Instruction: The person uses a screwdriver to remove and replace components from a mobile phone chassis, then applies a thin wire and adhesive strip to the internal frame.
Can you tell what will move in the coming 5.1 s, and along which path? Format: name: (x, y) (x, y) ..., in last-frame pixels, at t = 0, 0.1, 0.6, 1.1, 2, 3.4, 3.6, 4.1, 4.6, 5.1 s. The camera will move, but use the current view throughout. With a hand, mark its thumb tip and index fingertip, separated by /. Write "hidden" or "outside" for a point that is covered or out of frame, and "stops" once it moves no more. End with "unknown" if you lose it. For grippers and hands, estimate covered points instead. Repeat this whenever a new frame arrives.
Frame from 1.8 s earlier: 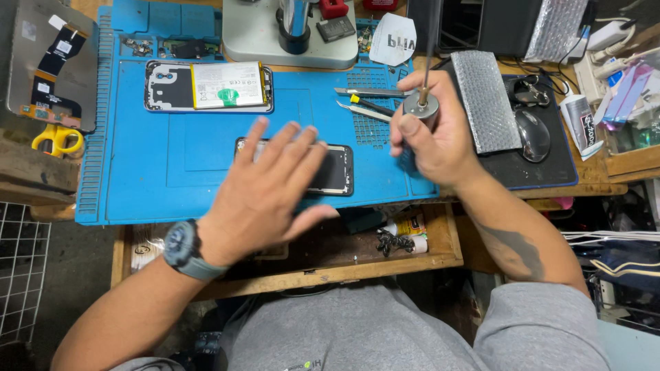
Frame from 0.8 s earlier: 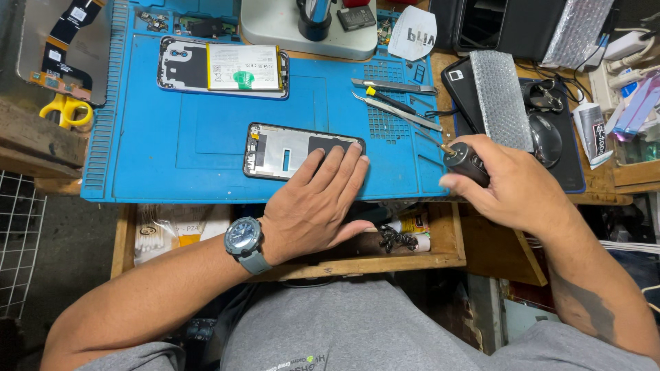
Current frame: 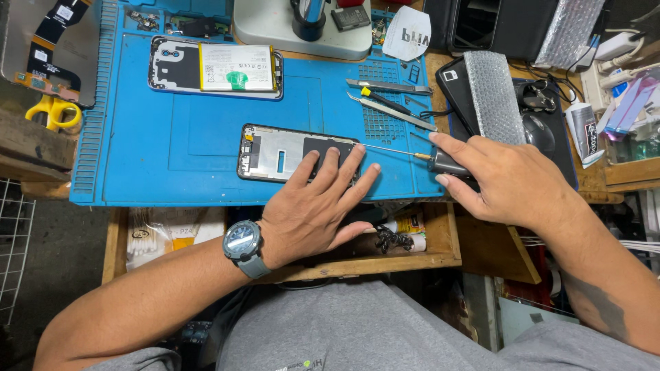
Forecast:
black rotary tool with thin metal rod: (441, 161) (442, 158) (440, 144) (436, 132) (429, 130) (412, 128) (409, 127) (400, 126) (393, 124) (395, 123)
left hand: (372, 229)/(374, 164) (372, 227)/(376, 165) (370, 223)/(363, 157) (370, 223)/(361, 158) (376, 227)/(354, 160) stops
right hand: (444, 181)/(436, 135) (442, 179)/(435, 133) (443, 161)/(430, 122) (442, 145)/(428, 109) (432, 147)/(418, 110) (415, 145)/(399, 105) (412, 144)/(397, 103) (405, 143)/(389, 103) (397, 141)/(383, 101) (401, 143)/(384, 97)

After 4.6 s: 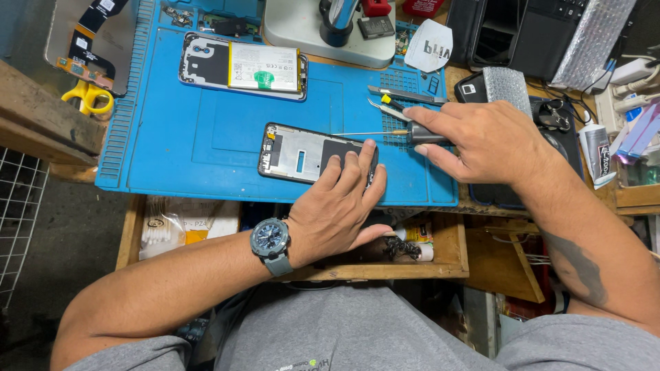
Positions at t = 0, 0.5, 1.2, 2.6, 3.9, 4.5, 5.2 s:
black rotary tool with thin metal rod: (419, 133) (421, 133) (414, 137) (399, 131) (381, 126) (373, 124) (363, 119)
right hand: (422, 150)/(410, 110) (426, 152)/(413, 106) (416, 152)/(408, 113) (400, 147)/(390, 107) (382, 142)/(372, 100) (377, 139)/(366, 99) (368, 136)/(355, 94)

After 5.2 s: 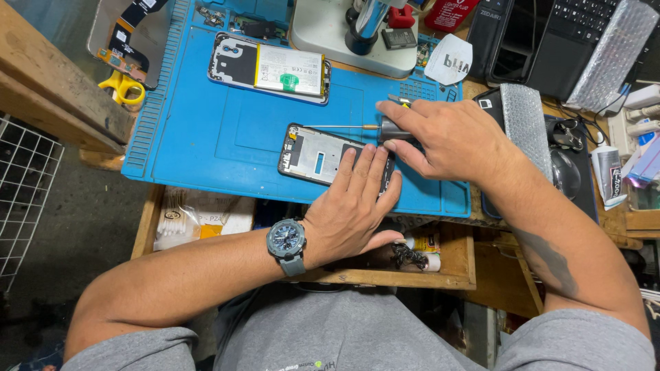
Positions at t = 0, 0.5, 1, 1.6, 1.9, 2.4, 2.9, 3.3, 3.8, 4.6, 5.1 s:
black rotary tool with thin metal rod: (389, 129) (382, 124) (383, 108) (446, 192) (454, 231) (472, 241) (482, 220) (511, 154) (404, 146) (390, 154) (391, 146)
right hand: (392, 145)/(383, 104) (386, 139)/(376, 101) (392, 123)/(375, 82) (440, 205)/(443, 164) (450, 246)/(451, 205) (471, 252)/(479, 215) (478, 224)/(494, 189) (492, 153)/(520, 124) (403, 162)/(405, 124) (390, 171)/(389, 132) (391, 164)/(389, 125)

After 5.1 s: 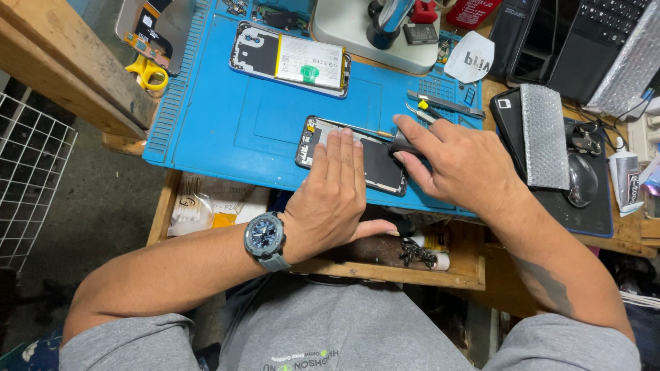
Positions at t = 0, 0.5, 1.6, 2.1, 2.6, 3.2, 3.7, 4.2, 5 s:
black rotary tool with thin metal rod: (403, 141) (431, 136) (406, 146) (421, 160) (461, 141) (449, 161) (446, 145) (442, 134) (446, 148)
phone mid-frame with silver plate and black pad: (351, 156) (351, 159) (350, 161) (350, 160) (354, 160) (348, 175) stops
left hand: (394, 233)/(350, 143) (401, 220)/(393, 137) (403, 214)/(390, 156) (402, 211)/(394, 150) (408, 212)/(406, 147) (363, 249)/(397, 203) (371, 215)/(388, 188) (377, 222)/(386, 189) (384, 258)/(377, 157)
right hand: (402, 159)/(402, 119) (426, 153)/(430, 114) (408, 162)/(409, 123) (421, 179)/(425, 133) (454, 159)/(461, 116) (447, 180)/(447, 140) (446, 163)/(446, 126) (443, 152)/(445, 115) (446, 169)/(447, 124)

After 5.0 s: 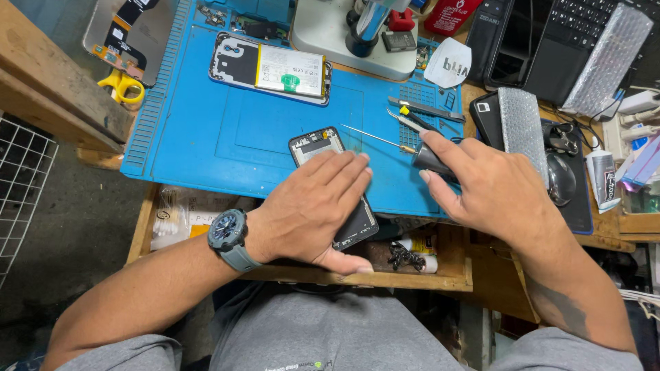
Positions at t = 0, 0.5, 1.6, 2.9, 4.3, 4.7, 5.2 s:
black rotary tool with thin metal rod: (427, 158) (416, 166) (415, 165) (407, 144) (381, 140) (398, 138) (422, 155)
phone mid-frame with silver plate and black pad: (333, 185) (334, 185) (334, 185) (331, 184) (328, 185) (326, 186) (310, 182)
left hand: (370, 269)/(359, 169) (381, 249)/(352, 149) (382, 248)/(351, 146) (372, 260)/(354, 167) (368, 258)/(349, 168) (360, 247)/(356, 176) (328, 260)/(340, 188)
right hand: (428, 178)/(427, 134) (417, 188)/(418, 145) (416, 186)/(416, 142) (410, 161)/(401, 118) (387, 159)/(373, 120) (399, 157)/(386, 116) (422, 172)/(421, 134)

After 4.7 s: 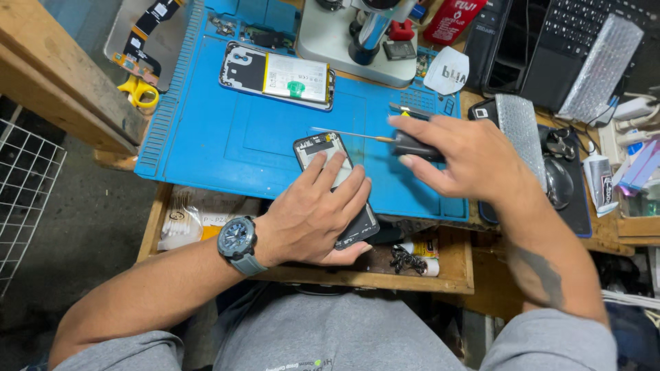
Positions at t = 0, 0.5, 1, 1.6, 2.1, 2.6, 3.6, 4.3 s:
black rotary tool with thin metal rod: (406, 143) (429, 160) (422, 164) (441, 178) (441, 181) (442, 179) (434, 171) (430, 169)
phone mid-frame with silver plate and black pad: (335, 189) (320, 185) (321, 181) (323, 175) (326, 170) (333, 168) (323, 174) (324, 174)
left hand: (368, 249)/(364, 179) (336, 261)/(348, 191) (354, 235)/(351, 196) (335, 230)/(345, 186) (334, 215)/(341, 182) (338, 211)/(345, 182) (336, 221)/(343, 184) (336, 217)/(341, 186)
right hand: (407, 162)/(394, 122) (429, 176)/(428, 140) (424, 184)/(426, 142) (441, 200)/(445, 157) (440, 201)/(444, 158) (443, 198)/(446, 158) (433, 187)/(435, 151) (429, 186)/(432, 147)

